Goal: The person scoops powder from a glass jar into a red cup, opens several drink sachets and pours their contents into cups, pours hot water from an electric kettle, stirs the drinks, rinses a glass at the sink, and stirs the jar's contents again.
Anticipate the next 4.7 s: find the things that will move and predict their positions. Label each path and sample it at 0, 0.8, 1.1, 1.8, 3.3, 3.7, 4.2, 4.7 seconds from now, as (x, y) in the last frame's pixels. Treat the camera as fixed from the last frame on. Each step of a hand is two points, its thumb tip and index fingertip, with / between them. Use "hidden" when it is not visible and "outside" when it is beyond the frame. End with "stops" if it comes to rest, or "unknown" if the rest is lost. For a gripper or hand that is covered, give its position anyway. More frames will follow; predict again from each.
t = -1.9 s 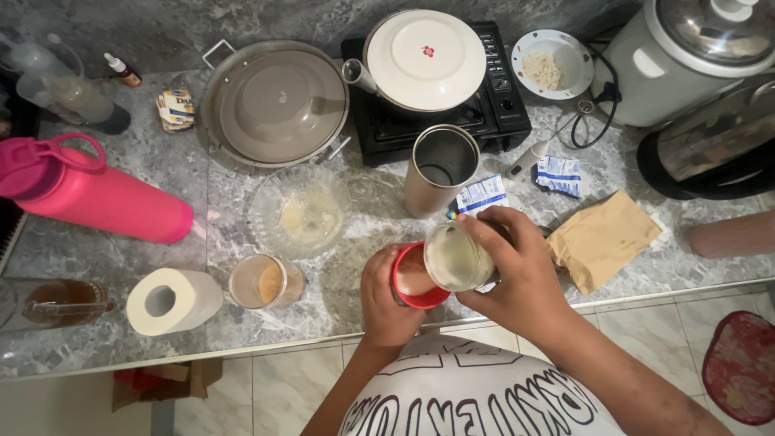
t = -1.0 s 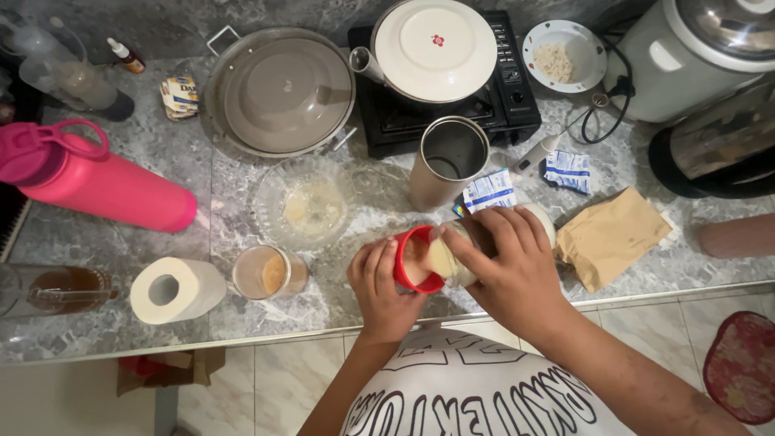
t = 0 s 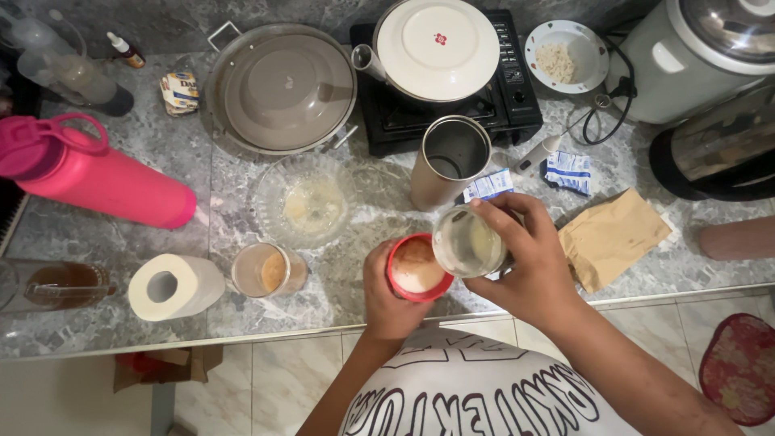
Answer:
red Coca-Cola cup: (418, 269) (432, 264) (437, 265) (435, 268) (438, 260) (441, 273) (421, 264) (401, 262)
glass jar with brown sleeve: (473, 240) (491, 226) (485, 218) (492, 214) (499, 200) (507, 233) (522, 232) (480, 264)
left hand: (446, 284)/(395, 242) (449, 292)/(409, 241) (454, 289)/(409, 240) (456, 290)/(413, 241) (455, 292)/(412, 230) (458, 301)/(412, 243) (445, 291)/(399, 241) (421, 279)/(381, 237)
right hand: (466, 271)/(472, 204) (478, 252)/(444, 224) (471, 244)/(432, 229) (482, 250)/(424, 244) (485, 232)/(453, 216) (497, 265)/(520, 187) (493, 270)/(536, 197) (464, 294)/(491, 235)

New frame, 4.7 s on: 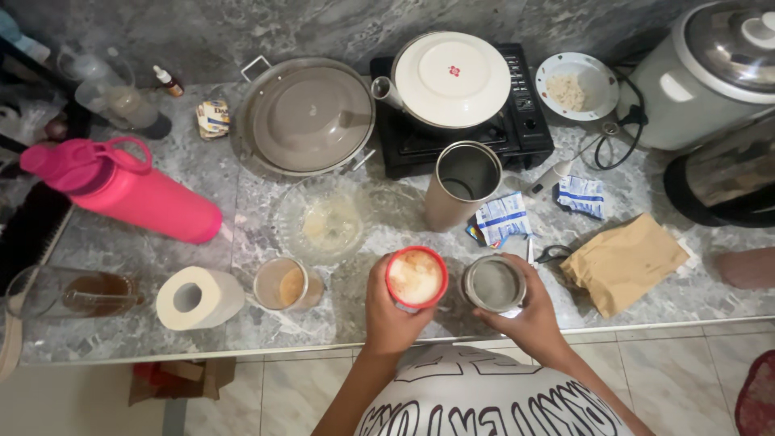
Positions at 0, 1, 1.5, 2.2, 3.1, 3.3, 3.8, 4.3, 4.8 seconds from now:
red Coca-Cola cup: (415, 280) (415, 264) (420, 263) (409, 274) (429, 317) (490, 327) (634, 294) (632, 263) (603, 263)
glass jar with brown sleeve: (493, 285) (477, 276) stops
brown paper bag: (624, 263) (624, 263) (624, 263) (624, 263) (673, 258) (657, 249) (669, 255) stops
left hand: (434, 298)/(396, 255) (425, 293)/(387, 247) (437, 293)/(393, 240) (432, 296)/(380, 261) (473, 297)/(411, 262) (537, 321)/(470, 273) (651, 326)/(615, 259) (645, 290)/(614, 237) (619, 294)/(587, 240)
right hand: (477, 315)/(505, 257) (485, 324)/(537, 271) (506, 342)/(556, 305) (520, 322)/(553, 291) (626, 299)/(662, 266) (645, 268)/(656, 246) (675, 251)/(668, 234) (672, 296)/(674, 259) (648, 312)/(653, 269)

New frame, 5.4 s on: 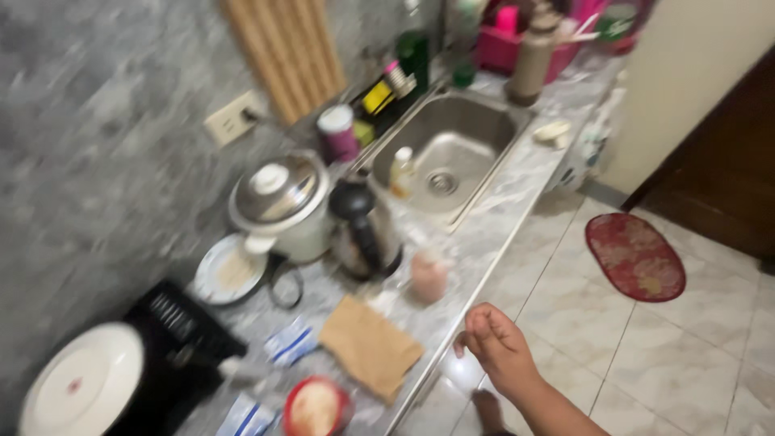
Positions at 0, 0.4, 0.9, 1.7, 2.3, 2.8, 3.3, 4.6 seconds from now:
red Coca-Cola cup: (317, 408) (317, 408) (317, 408) (317, 408) (317, 408) (317, 408) (317, 408) (310, 388)
long red stirrer: hidden hidden outside outside outside (666, 124) (345, 380) (285, 380)
left hand: (360, 421)/(311, 348) (618, 215)/(582, 157) (568, 123)/(563, 124) (552, 94)/(549, 97) (645, 36)/(640, 29) (679, 259)/(703, 286) outside outside
right hand: (479, 319)/(469, 332) (683, 172)/(642, 196) (721, 11)/(707, 18) (589, 8)/(583, 2) outside (615, 112)/(608, 113) (341, 341)/(333, 334) (311, 420)/(307, 355)

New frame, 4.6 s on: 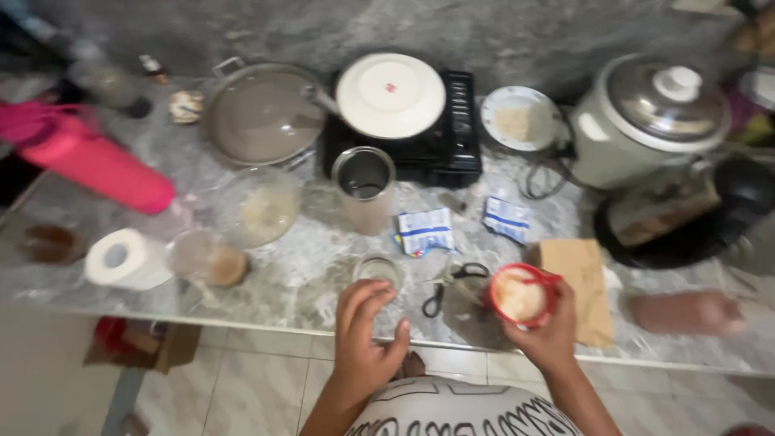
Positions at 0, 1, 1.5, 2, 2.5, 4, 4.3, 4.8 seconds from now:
red Coca-Cola cup: (522, 297) (148, 154) (156, 169) (165, 168) stops
long red stirrer: (542, 280) (149, 114) (158, 137) stops
clear plastic cup of coffee: (209, 260) (209, 260) (209, 260) (209, 260) (244, 270) (269, 266) stops
blue Bear Brand milk sachet: (425, 230) (425, 230) (425, 230) (425, 230) (425, 230) (445, 291) (447, 313) (336, 358)
small colorful Alaska sachet: (419, 253) (419, 253) (419, 253) (419, 253) (419, 253) (419, 253) (419, 253) (402, 247)
left hand: (400, 321)/(389, 292) (125, 301)/(86, 279) (94, 309)/(67, 289) (181, 290)/(145, 240) (248, 286)/(226, 242) (391, 287)/(393, 247) (433, 286)/(430, 278) (322, 351)/(318, 339)
right hand: (497, 315)/(545, 275) (145, 178)/(172, 117) (155, 187)/(175, 139) (167, 183)/(198, 119) (360, 345)/(396, 312) (475, 285)/(439, 284) (449, 335)/(441, 325) (406, 242)/(393, 223)

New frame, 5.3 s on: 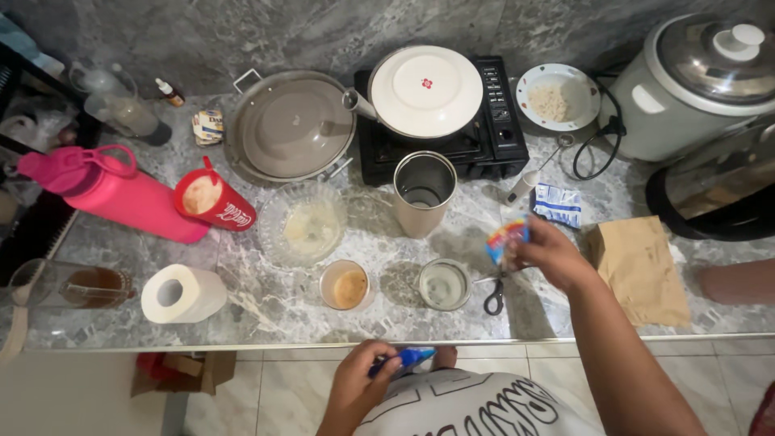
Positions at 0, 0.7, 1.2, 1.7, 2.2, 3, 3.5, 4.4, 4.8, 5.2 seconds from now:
blue Bear Brand milk sachet: (406, 358) (423, 346) (420, 347) (425, 346) (424, 346) (422, 349) (424, 348) (425, 347) stops
small colorful Alaska sachet: (506, 243) (471, 287) (473, 290) (473, 293) (473, 294) (469, 294) (474, 295) (482, 299) (495, 296) (526, 286)
left hand: (397, 362)/(391, 354) (411, 339)/(406, 333) (408, 337)/(403, 332) (413, 335)/(408, 330) (409, 333)/(404, 328) (408, 333)/(402, 327) (409, 329)/(404, 324) stops
right hand: (508, 247)/(503, 234) (476, 287)/(486, 279) (481, 291)/(493, 283) (465, 290)/(477, 287) (470, 287)/(477, 284) (475, 300)/(481, 286) (462, 294)/(470, 282) (471, 296)/(481, 282) (483, 299)/(501, 283) (531, 272)/(521, 275)

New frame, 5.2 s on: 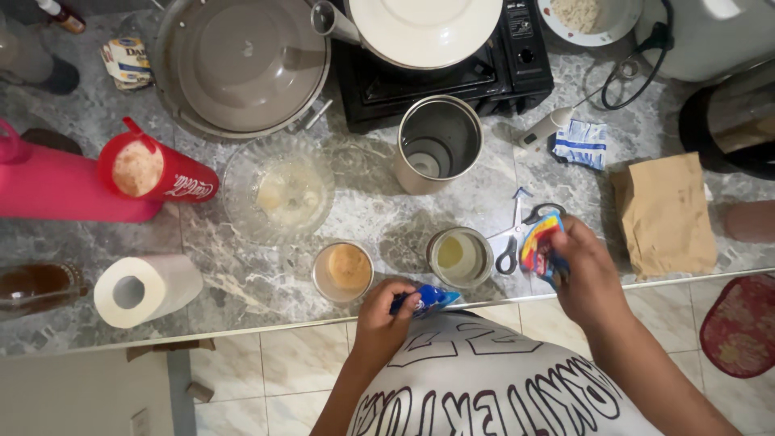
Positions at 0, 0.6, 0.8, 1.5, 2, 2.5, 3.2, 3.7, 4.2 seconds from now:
blue Bear Brand milk sachet: (427, 298) (430, 316) (432, 320) (455, 337) (561, 324) (524, 310) (582, 274) (575, 250) (579, 251)
small colorful Alaska sachet: (542, 246) (474, 169) (473, 176) (486, 178) stops
black-handled scissors: (517, 230) (517, 230) (517, 230) (517, 230) (517, 230) (527, 229) (581, 224) (657, 236) (707, 268)
left hand: (417, 297)/(411, 292) (417, 307)/(410, 302) (421, 310)/(414, 304) (443, 322)/(436, 318) (576, 334)/(557, 305) (540, 317)/(513, 284) (600, 282)/(579, 237) (596, 259)/(582, 243) (603, 257)/(587, 242)
right hand: (551, 233)/(536, 233) (478, 170)/(489, 176) (482, 174)/(494, 185) (529, 224)/(528, 218) (592, 303)/(591, 302) (563, 237)/(565, 221) (598, 234)/(587, 231) (642, 257)/(663, 260) (683, 311)/(692, 242)

